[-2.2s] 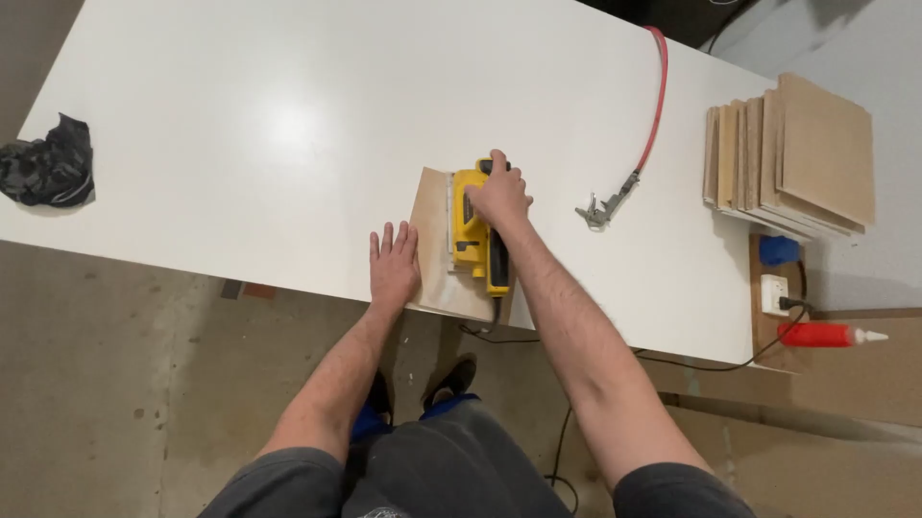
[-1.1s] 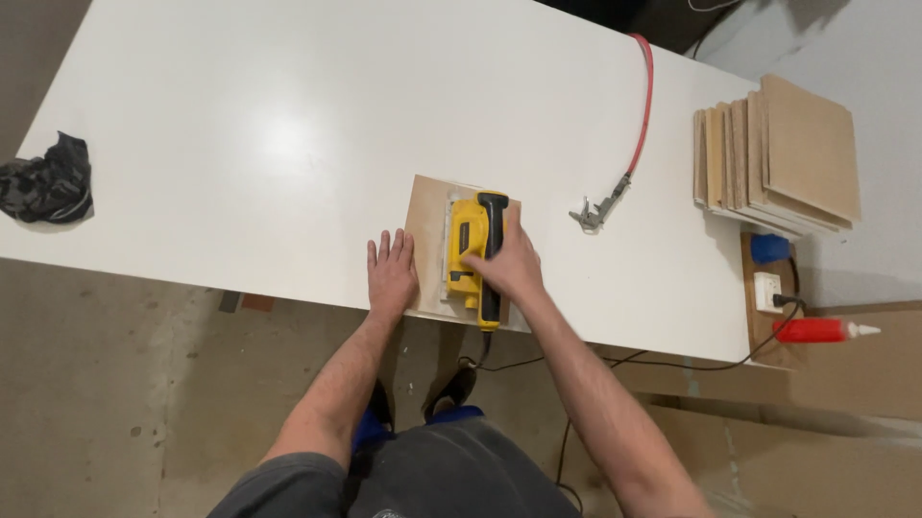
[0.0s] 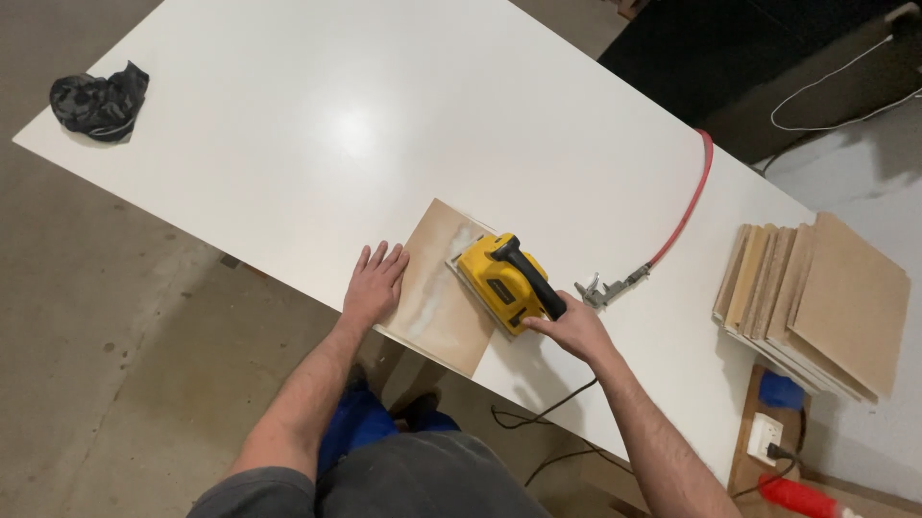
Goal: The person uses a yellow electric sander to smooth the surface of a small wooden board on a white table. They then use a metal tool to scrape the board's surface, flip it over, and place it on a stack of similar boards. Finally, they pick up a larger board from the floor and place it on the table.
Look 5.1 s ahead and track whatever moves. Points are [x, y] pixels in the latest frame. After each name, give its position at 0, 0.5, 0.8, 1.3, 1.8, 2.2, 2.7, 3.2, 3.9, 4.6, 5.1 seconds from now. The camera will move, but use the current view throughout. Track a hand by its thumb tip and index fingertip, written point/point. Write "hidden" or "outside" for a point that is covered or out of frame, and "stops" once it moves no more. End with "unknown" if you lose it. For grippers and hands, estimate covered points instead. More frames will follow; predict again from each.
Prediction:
yellow electric sander: [503, 283] [491, 282] [488, 282] [495, 284] [487, 279] [486, 283] [489, 287] [496, 293] [484, 287] [484, 273] [488, 265]
right hand: [522, 320]/[545, 308] [522, 312]/[545, 318] [526, 312]/[544, 312] [536, 310]/[550, 305] [531, 308]/[546, 306] [527, 309]/[546, 308] [530, 313]/[547, 310] [538, 317]/[553, 315] [524, 312]/[540, 310] [521, 301]/[539, 300] [527, 290]/[547, 291]

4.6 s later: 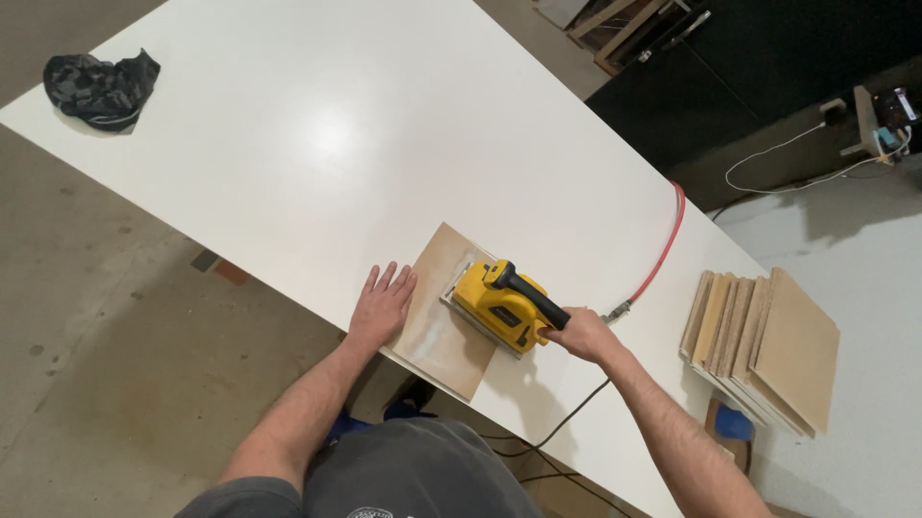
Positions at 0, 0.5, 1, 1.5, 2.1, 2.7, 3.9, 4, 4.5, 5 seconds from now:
yellow electric sander: [500, 305] [504, 297] [503, 294] [511, 292] [509, 284] [509, 302] [511, 325] [506, 316] [506, 333] [492, 329]
right hand: [537, 335]/[551, 334] [542, 325]/[558, 326] [537, 322]/[552, 326] [545, 319]/[562, 320] [542, 312]/[556, 313] [545, 331]/[563, 334] [546, 357]/[561, 356] [538, 351]/[557, 356] [540, 369]/[553, 368] [526, 367]/[537, 366]

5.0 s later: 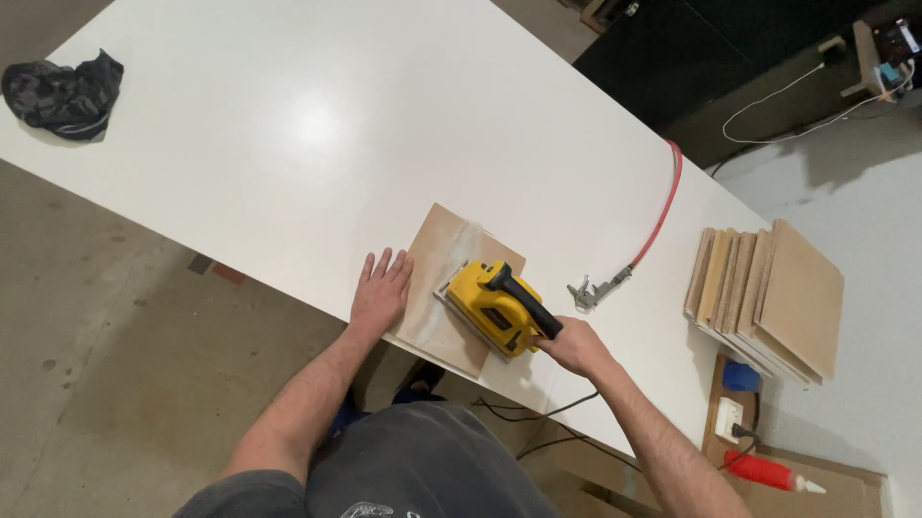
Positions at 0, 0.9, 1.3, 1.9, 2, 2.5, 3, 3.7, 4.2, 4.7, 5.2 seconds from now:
yellow electric sander: [493, 307] [483, 327] [487, 336] [491, 361] [483, 361] [472, 362] [470, 361] [483, 359] [470, 358] [477, 357] [486, 355]
right hand: [529, 341]/[541, 339] [520, 364]/[530, 357] [525, 373]/[535, 369] [535, 403]/[535, 392] [527, 403]/[527, 390] [514, 405]/[516, 389] [511, 403]/[512, 384] [520, 400]/[524, 387] [508, 400]/[515, 390] [514, 397]/[524, 389] [522, 395]/[533, 395]

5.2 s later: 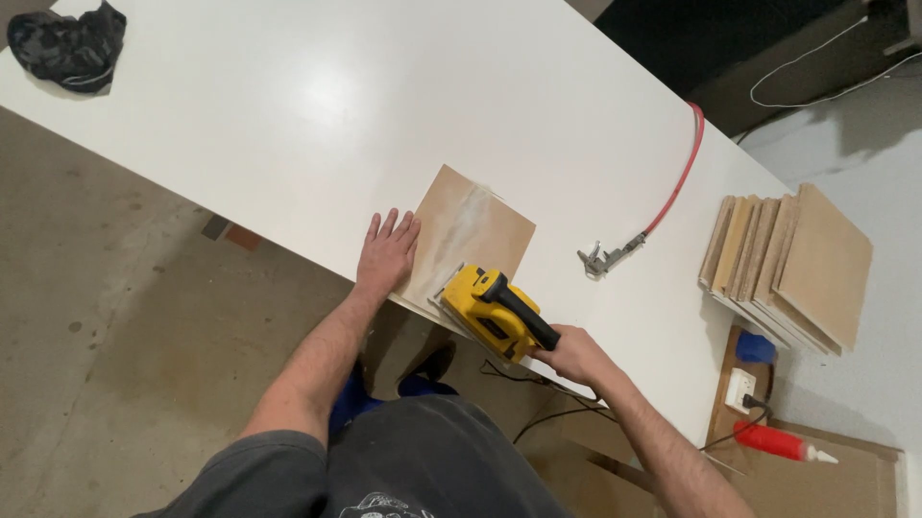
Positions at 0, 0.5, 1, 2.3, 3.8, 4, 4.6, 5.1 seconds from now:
yellow electric sander: [491, 311] [491, 296] [493, 300] [501, 280] [517, 252] [510, 231] [501, 265] [506, 228]
right hand: [527, 350]/[538, 351] [523, 337]/[539, 341] [532, 339]/[543, 341] [535, 318]/[551, 322] [543, 285]/[562, 293] [534, 262]/[554, 272] [525, 301]/[543, 312] [524, 262]/[541, 273]

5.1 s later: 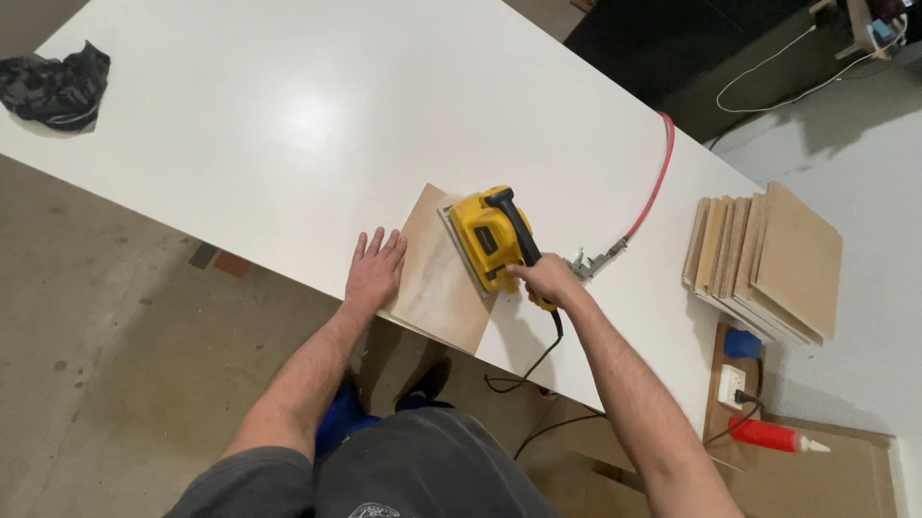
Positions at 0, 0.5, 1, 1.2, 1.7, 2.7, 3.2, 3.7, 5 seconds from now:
yellow electric sander: [490, 240] [484, 267] [507, 283] [571, 306] [666, 382] [661, 390] stops
metal air blow gun with red hose: [596, 262] [596, 262] [596, 262] [596, 262] [596, 262] [632, 288] [631, 365] [469, 405] [535, 299]
left hand: [405, 259]/[406, 240] [405, 258]/[406, 240] [405, 259]/[406, 241] [405, 257]/[406, 239] [404, 257]/[404, 235] [356, 398]/[336, 378] [300, 462]/[282, 447] [270, 512]/[253, 499] [404, 332]/[395, 303]
right hand: [508, 271]/[525, 281] [503, 302]/[517, 312] [516, 319]/[532, 332] [579, 340]/[589, 352] [679, 401]/[685, 408] [619, 276]/[603, 264] [609, 352]/[613, 359] [482, 400]/[470, 389] [514, 298]/[516, 308]

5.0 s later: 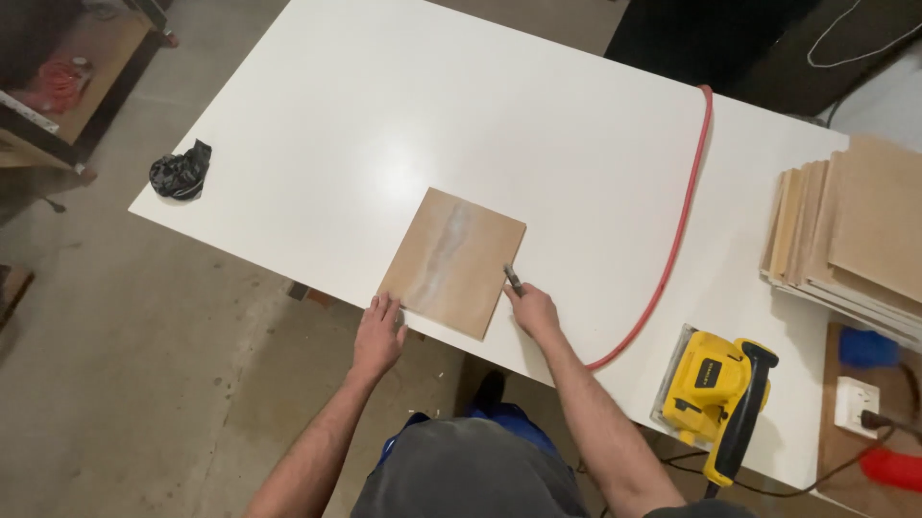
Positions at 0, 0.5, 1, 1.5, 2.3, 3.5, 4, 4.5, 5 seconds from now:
metal air blow gun with red hose: [516, 283] [528, 288] [478, 294] [501, 239] [434, 297] [444, 215] [413, 299] [415, 313] [474, 238]
left hand: [406, 327]/[398, 301] [404, 327]/[397, 297] [397, 326]/[394, 299] [400, 326]/[399, 299] [397, 320]/[400, 297] [392, 315]/[387, 293] [390, 320]/[389, 293] [398, 313]/[398, 290] [408, 300]/[398, 275]
right hand: [502, 287]/[513, 299] [514, 303]/[524, 313] [470, 306]/[482, 312] [496, 249]/[504, 261] [442, 311]/[444, 310] [442, 233]/[458, 235] [430, 315]/[433, 314] [429, 329]/[434, 324] [472, 248]/[482, 259]

